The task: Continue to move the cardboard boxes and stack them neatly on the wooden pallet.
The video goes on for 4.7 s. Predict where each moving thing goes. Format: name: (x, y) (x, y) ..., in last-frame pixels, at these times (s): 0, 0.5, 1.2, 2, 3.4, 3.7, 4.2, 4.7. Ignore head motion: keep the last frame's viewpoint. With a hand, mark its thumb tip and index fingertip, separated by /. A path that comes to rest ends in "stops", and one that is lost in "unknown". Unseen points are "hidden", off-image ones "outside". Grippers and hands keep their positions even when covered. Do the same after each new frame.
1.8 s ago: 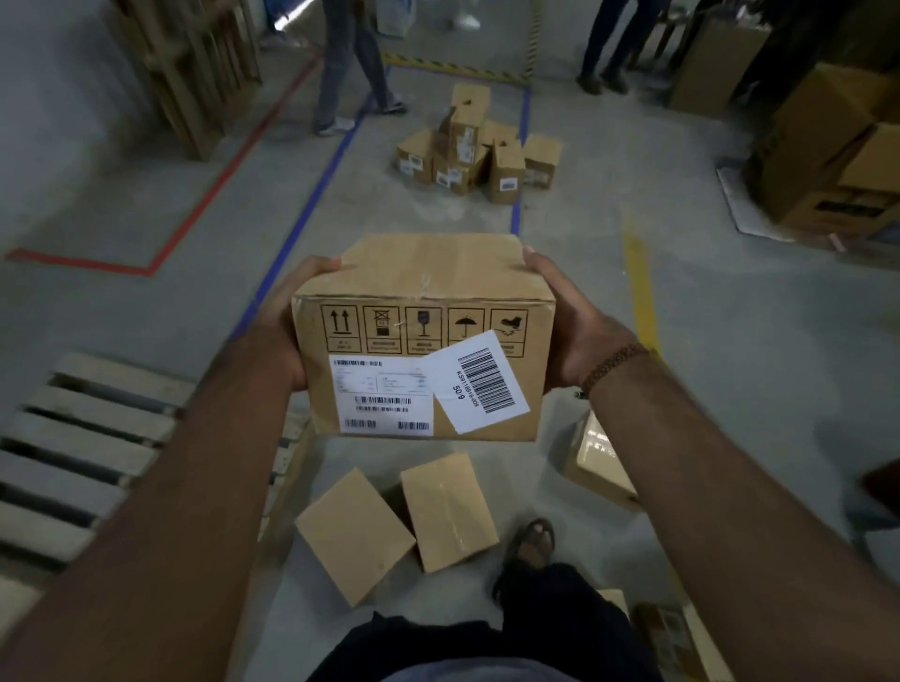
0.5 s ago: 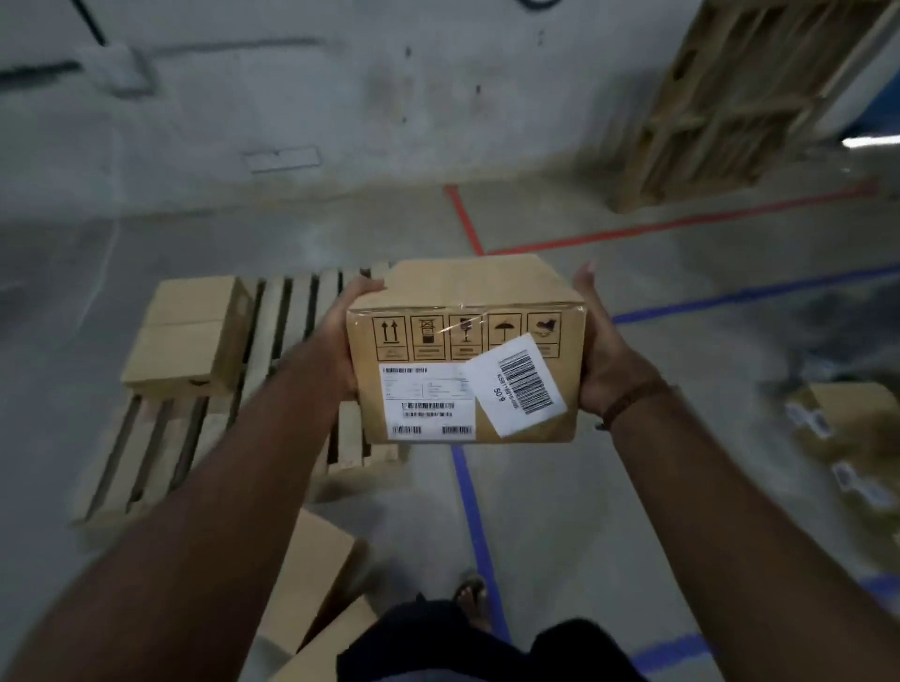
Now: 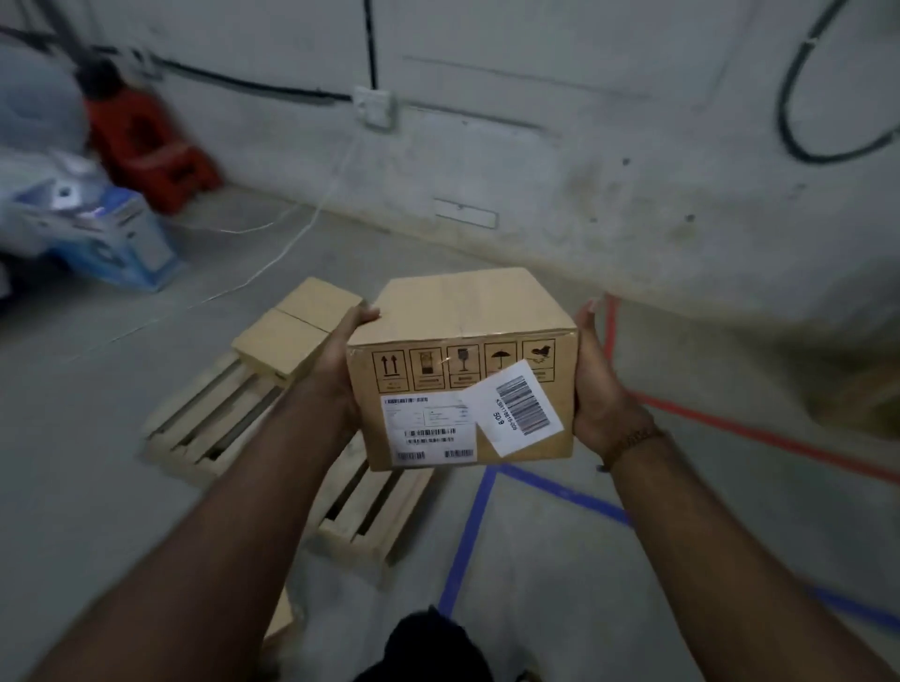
cardboard box with tilted barcode label: (464, 370) (452, 242) (426, 259) (399, 338) (388, 337) stops
left hand: (388, 314)/(412, 343) (399, 220)/(414, 243) (403, 259)/(406, 269) (389, 346)/(380, 344) (386, 335)/(368, 341) (385, 336)/(367, 342) (390, 337)/(384, 340) (391, 335)/(383, 337)
right hand: (594, 300)/(504, 324) (517, 170)/(476, 209) (446, 234)/(440, 238) (416, 321)/(407, 317) (404, 317)/(398, 312) (404, 318)/(397, 312) (402, 325)/(405, 322) (411, 325)/(411, 328)

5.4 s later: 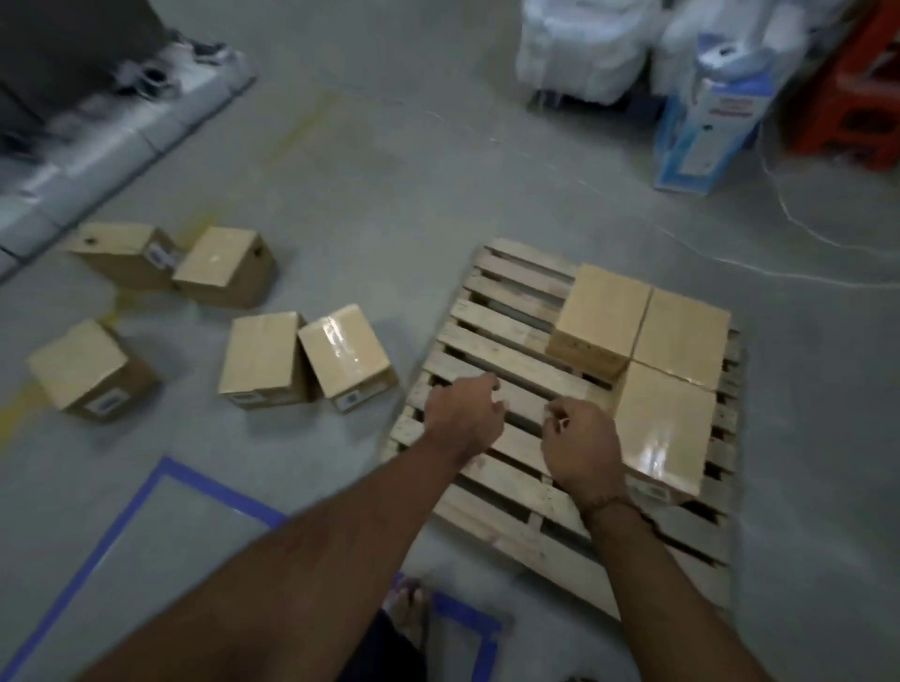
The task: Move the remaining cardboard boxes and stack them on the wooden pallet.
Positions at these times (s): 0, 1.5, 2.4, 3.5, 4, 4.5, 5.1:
cardboard box with two white labels: (264, 360) (264, 360) (200, 277) (98, 189) (258, 276) (424, 237) (524, 355)
left hand: (505, 399)/(496, 387) (193, 332)/(197, 337) (155, 240)/(153, 250) outside/(68, 121) (106, 122)/(183, 196) (338, 161)/(378, 211) (517, 313)/(514, 311)
right hand: (550, 413)/(543, 412) (251, 344)/(268, 345) (205, 226)/(226, 242) outside/(75, 152) (197, 227)/(318, 287) (358, 193)/(460, 321) (522, 369)/(534, 392)

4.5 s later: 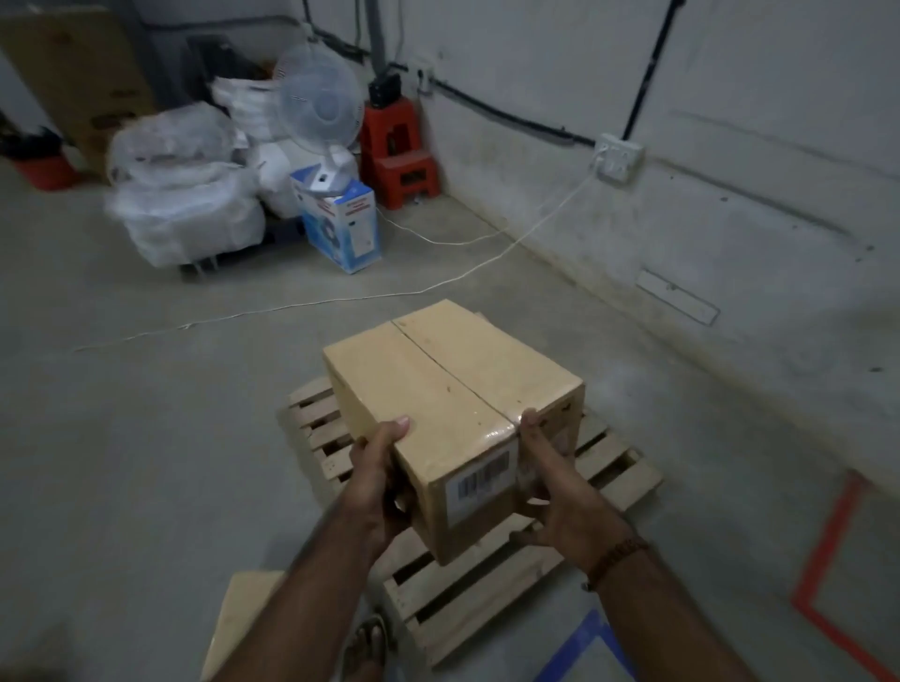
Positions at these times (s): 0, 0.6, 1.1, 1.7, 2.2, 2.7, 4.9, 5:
cardboard box with two white labels: (453, 419) (455, 428) (466, 457) (469, 450) (468, 448) (468, 447) (453, 479) (453, 479)
PICO cardboard box with two white labels: (243, 619) hidden hidden hidden hidden hidden (286, 587) (297, 569)
left hand: (414, 423)/(404, 436) (436, 418)/(425, 420) (462, 460)/(431, 438) (466, 465)/(441, 445) (467, 462)/(443, 441) (466, 460)/(444, 439) (280, 623)/(271, 643) (272, 599)/(270, 613)
right hand: (524, 415)/(536, 435) (483, 444)/(494, 449) (493, 465)/(501, 464) (500, 457)/(498, 458) (499, 453)/(502, 454) (500, 452)/(500, 458) (315, 574)/(322, 575) (312, 551)/(325, 558)

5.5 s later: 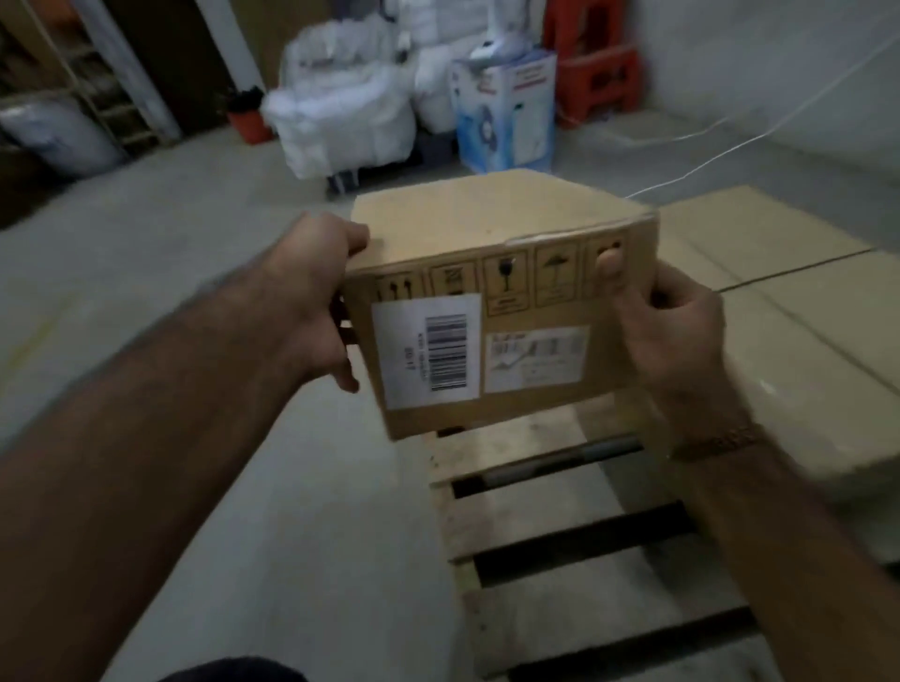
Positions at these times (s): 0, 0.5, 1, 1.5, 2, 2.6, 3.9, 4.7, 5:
PICO cardboard box with two white labels: (499, 302) (842, 305) (858, 313) outside outside outside outside outside outside
left hand: (369, 237)/(393, 263) (724, 250)/(752, 276) (843, 334)/(736, 301) (773, 306)/(786, 325) (786, 426)/(790, 367) (784, 430)/(793, 378) (816, 395)/(776, 342) (750, 304)/(779, 260) (755, 306)/(781, 263)
right hand: (608, 252)/(592, 262) outside outside/(897, 379) (797, 380)/outside outside outside outside outside outside

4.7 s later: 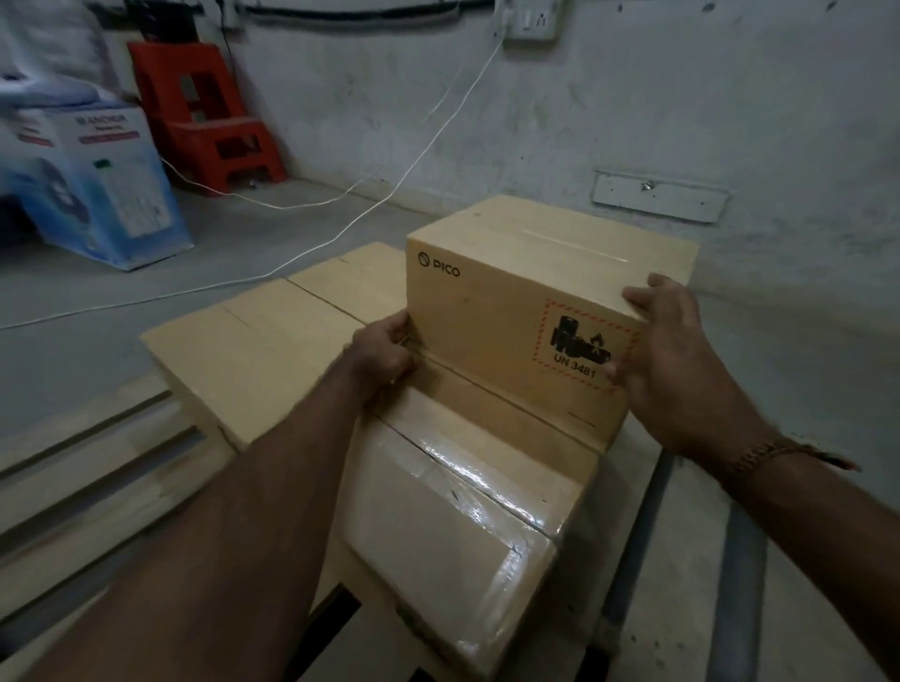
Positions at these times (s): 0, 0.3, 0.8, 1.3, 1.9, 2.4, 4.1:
PICO cardboard box with two white labels: (546, 312) (547, 312) (546, 313) (547, 310) (563, 260) stops
left hand: (410, 368)/(421, 313) (415, 369)/(423, 315) (418, 368)/(424, 316) (423, 361)/(400, 323) (10, 261)/outside unknown
right hand: (610, 369)/(630, 295) (616, 374)/(635, 298) (618, 376)/(635, 303) (616, 380)/(629, 306) (408, 251)/(461, 212) unknown

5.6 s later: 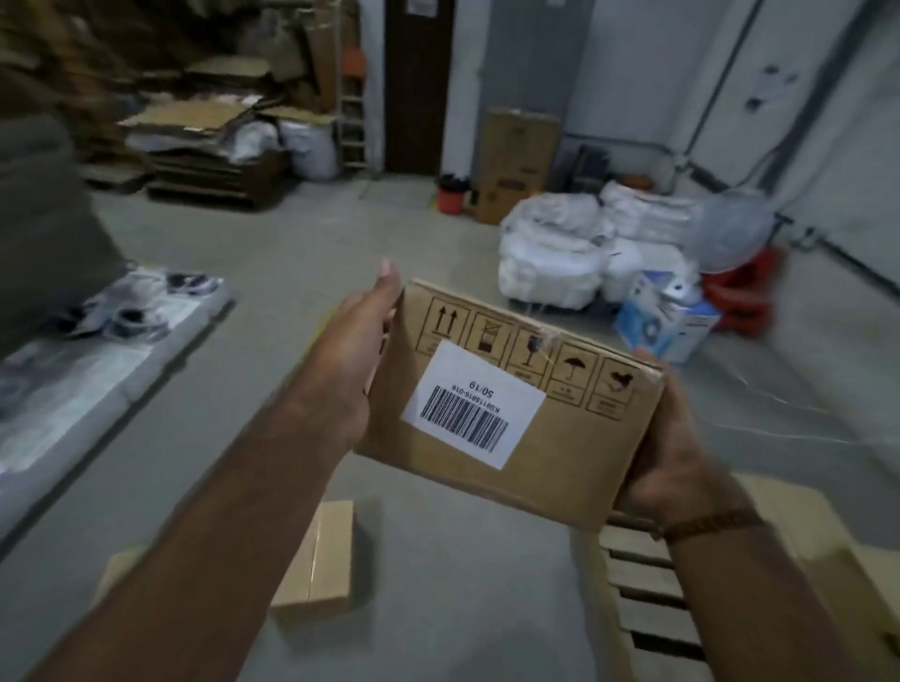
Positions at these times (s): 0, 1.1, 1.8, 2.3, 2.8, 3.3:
PICO cardboard box with one barcode label: (509, 405) outside outside outside outside (844, 558)
left hand: (398, 253)/(421, 303) outside/(830, 473) (843, 256)/(811, 302) outside outside (804, 498)/(811, 520)
right hand: (643, 341)/(574, 365) outside outside outside outside (871, 597)/(875, 593)

